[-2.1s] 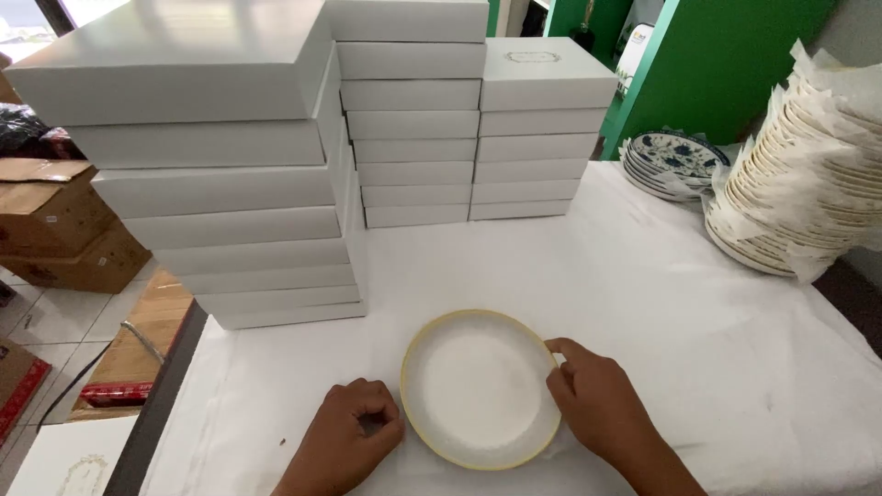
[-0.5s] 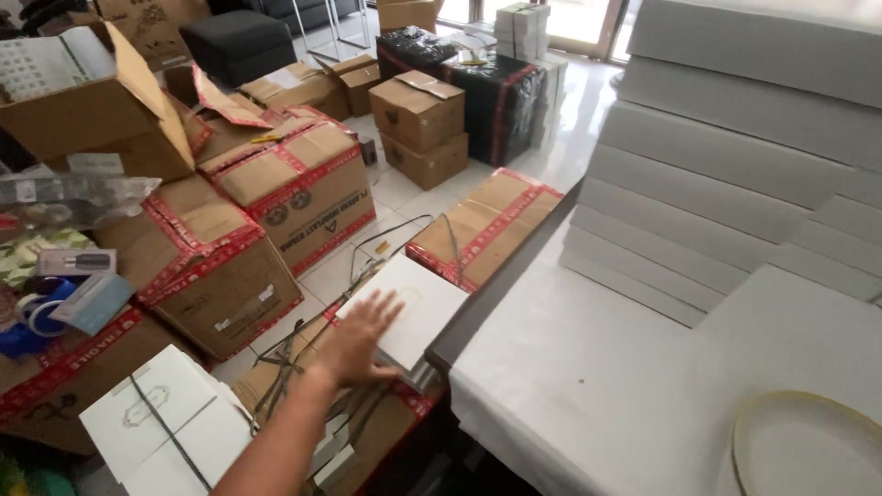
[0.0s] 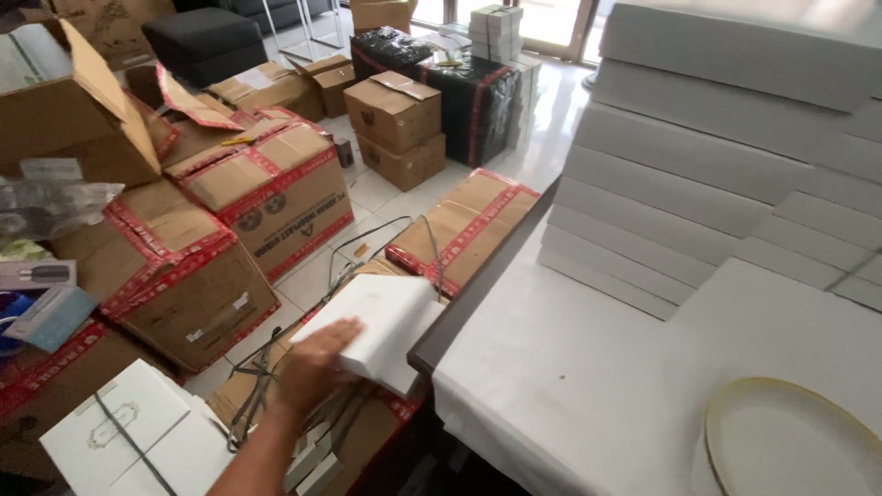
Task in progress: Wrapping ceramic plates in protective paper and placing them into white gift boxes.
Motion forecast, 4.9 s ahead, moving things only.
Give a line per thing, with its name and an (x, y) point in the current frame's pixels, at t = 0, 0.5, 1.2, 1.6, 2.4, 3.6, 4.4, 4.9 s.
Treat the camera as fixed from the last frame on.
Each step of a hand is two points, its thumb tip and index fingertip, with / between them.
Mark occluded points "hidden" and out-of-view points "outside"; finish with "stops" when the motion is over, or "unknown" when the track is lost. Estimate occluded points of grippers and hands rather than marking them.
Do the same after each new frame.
white gift box: (375, 324) (334, 244) outside outside outside outside outside outside
left hand: (365, 372)/(361, 327) (306, 329)/(301, 344) outside outside/(867, 279) (854, 362)/(855, 301) outside (881, 364)/outside outside

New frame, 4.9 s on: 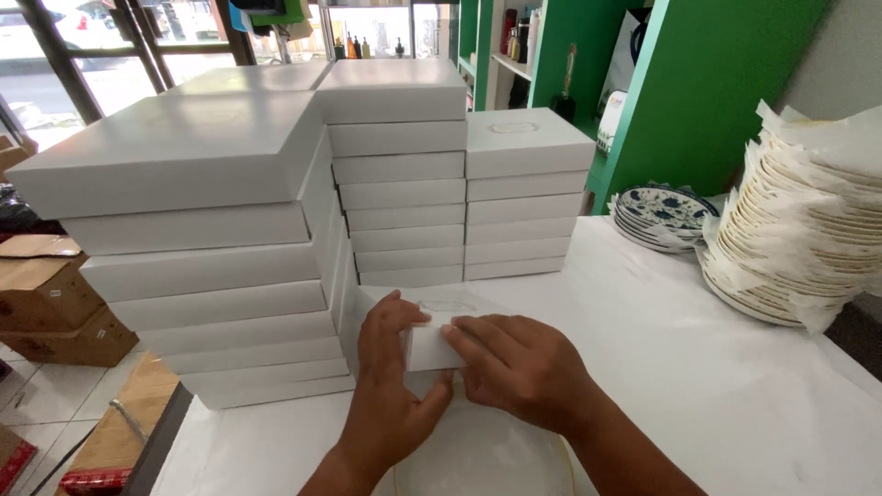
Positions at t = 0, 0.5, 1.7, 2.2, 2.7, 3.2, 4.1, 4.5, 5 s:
pair of yellow-rimmed plates with paper between: (482, 457) (482, 457) (482, 457) (482, 457) (482, 457) (482, 457) (548, 461) (546, 464) (622, 481)
white gift box: (438, 331) (437, 328) (461, 315) (473, 335) (484, 312) (483, 320) (492, 326) (494, 330) (503, 333)
left hand: (440, 375)/(428, 322) (412, 347)/(412, 333) (377, 315)/(397, 337) (408, 329)/(406, 324) (379, 329)/(376, 315) (399, 362)/(434, 344) (425, 391)/(458, 359) (436, 400)/(464, 382) (463, 428)/(482, 404)
right hand: (461, 356)/(450, 334) (458, 389)/(458, 325) (555, 304)/(532, 287) (541, 312)/(522, 312) (564, 285)/(544, 292) (579, 301)/(582, 279) (598, 410)/(594, 426) (615, 491)/(604, 461) outside/(703, 476)

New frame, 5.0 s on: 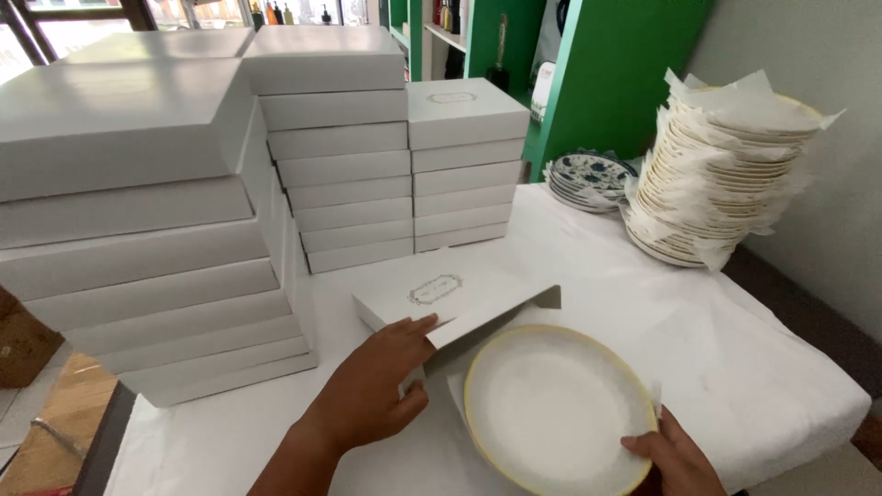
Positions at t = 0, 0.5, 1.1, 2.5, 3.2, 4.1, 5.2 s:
pair of yellow-rimmed plates with paper between: (558, 411) (548, 396) (545, 403) (446, 320) (422, 288) (413, 271) hidden
white gift box: (448, 296) (479, 318) (501, 345) (460, 311) (430, 307) (414, 302) (421, 308)
left hand: (417, 387)/(433, 364) (451, 430)/(465, 405) (474, 416)/(482, 369) (434, 380)/(355, 283) (406, 336)/(316, 269) (381, 323)/(340, 275) (353, 312)/(339, 280)
right hand: (629, 433)/(623, 399) (595, 404)/(598, 400) (567, 378)/(564, 371) (545, 284)/(471, 299) (512, 297)/(525, 251) (476, 279)/(485, 224) (503, 271)/(498, 258)

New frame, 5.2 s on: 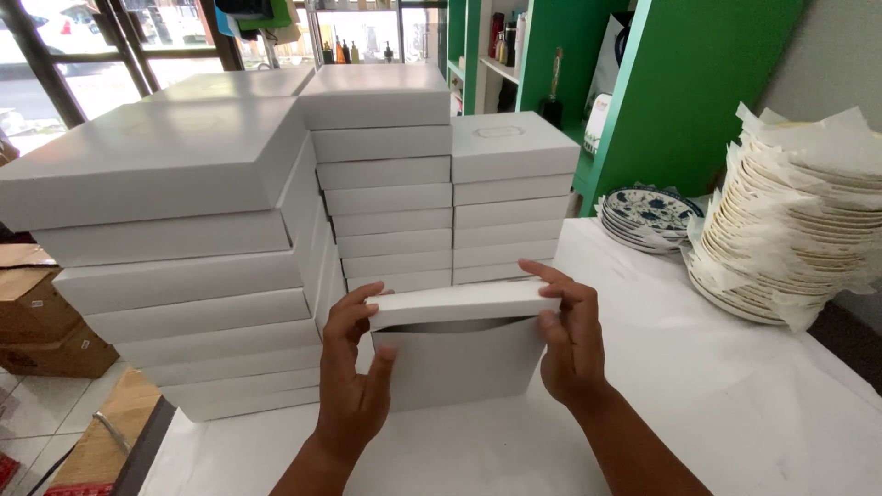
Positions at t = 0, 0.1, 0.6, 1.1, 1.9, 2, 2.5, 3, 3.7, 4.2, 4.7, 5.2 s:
white gift box: (458, 344) (459, 345) (465, 344) (464, 343) (461, 346) (462, 346) (506, 420) (576, 371) (546, 105) (515, 122) stops
left hand: (387, 343)/(376, 308) (376, 331)/(379, 311) (381, 337)/(381, 336) (417, 351)/(411, 330) (430, 351)/(425, 346) (432, 354)/(425, 348) (459, 447)/(451, 427) (491, 476)/(522, 413) (494, 399)/(490, 400) unknown
right hand: (549, 311)/(543, 297) (551, 310)/(545, 296) (550, 320)/(556, 309) (527, 330)/(536, 314) (501, 334)/(508, 346) (498, 336)/(508, 348) (626, 381)/(527, 411) (678, 438)/(674, 431) (611, 87)/(608, 93) (585, 90)/(574, 99) (523, 125)/(558, 103) (525, 130)/(565, 107)

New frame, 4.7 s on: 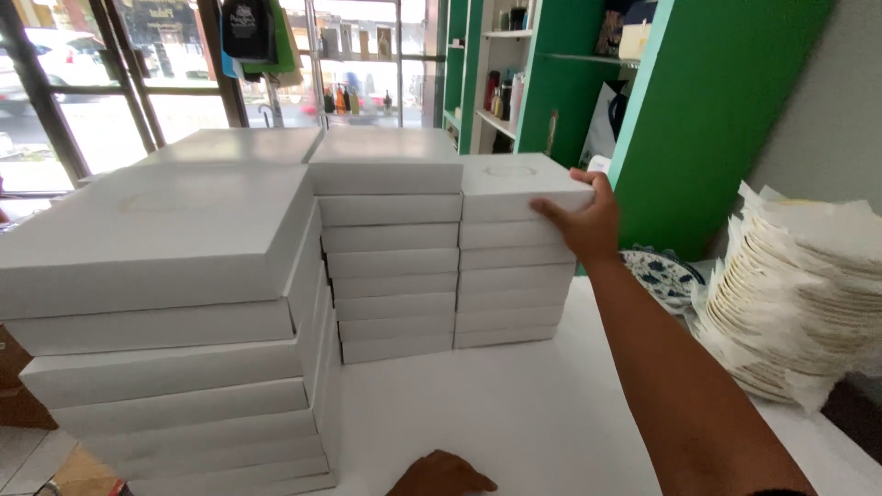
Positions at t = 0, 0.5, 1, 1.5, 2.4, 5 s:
white gift box: (521, 186) (526, 190) (538, 195) stops
yellow-rimmed ceramic plate: (821, 231) (821, 231) (821, 231) (842, 239) (849, 230) outside
yellow-rimmed ceramic plate: hidden hidden hidden (837, 249) (841, 241) outside
white protective paper sheet: (813, 225) (813, 225) (813, 225) (840, 226) (836, 216) outside
left hand: outside/(495, 488) outside/(488, 488) outside/(489, 486) outside/(472, 480) outside/(476, 480) outside/(483, 491)
right hand: (538, 199)/(571, 178) (540, 204)/(577, 182) (805, 251)/(840, 281) outside (881, 255)/(881, 254) outside

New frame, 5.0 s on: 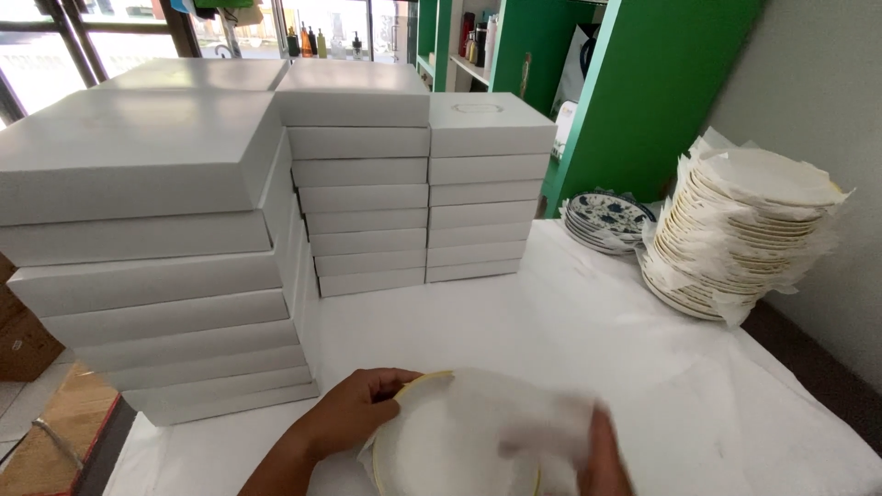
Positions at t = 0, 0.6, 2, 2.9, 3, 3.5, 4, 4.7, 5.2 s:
yellow-rimmed ceramic plate: (458, 441) (456, 445) (507, 395) (538, 352) stops
yellow-rimmed ceramic plate: (458, 449) (456, 453) (459, 469) stops
white protective paper sheet: (517, 420) (614, 307) (615, 293) stops
white protective paper sheet: (448, 452) (445, 456) (439, 461) (438, 375) (437, 383) (462, 433) (464, 458) (448, 457) (457, 461)
left hand: (392, 405)/(434, 387) (399, 401)/(396, 405) (403, 452)/(385, 422) (380, 338)/(374, 322) (390, 346)/(385, 340) (413, 479)/(426, 470) outside outside/(422, 414) (414, 442)/(374, 373)
right hand: (544, 491)/(542, 417) (554, 325)/(564, 302) (573, 369)/(578, 392) (592, 357)/(601, 381) (572, 344)/(604, 330) (539, 452)/(523, 436) (523, 469)/(522, 432) outside/(469, 411) (505, 392)/(516, 401)

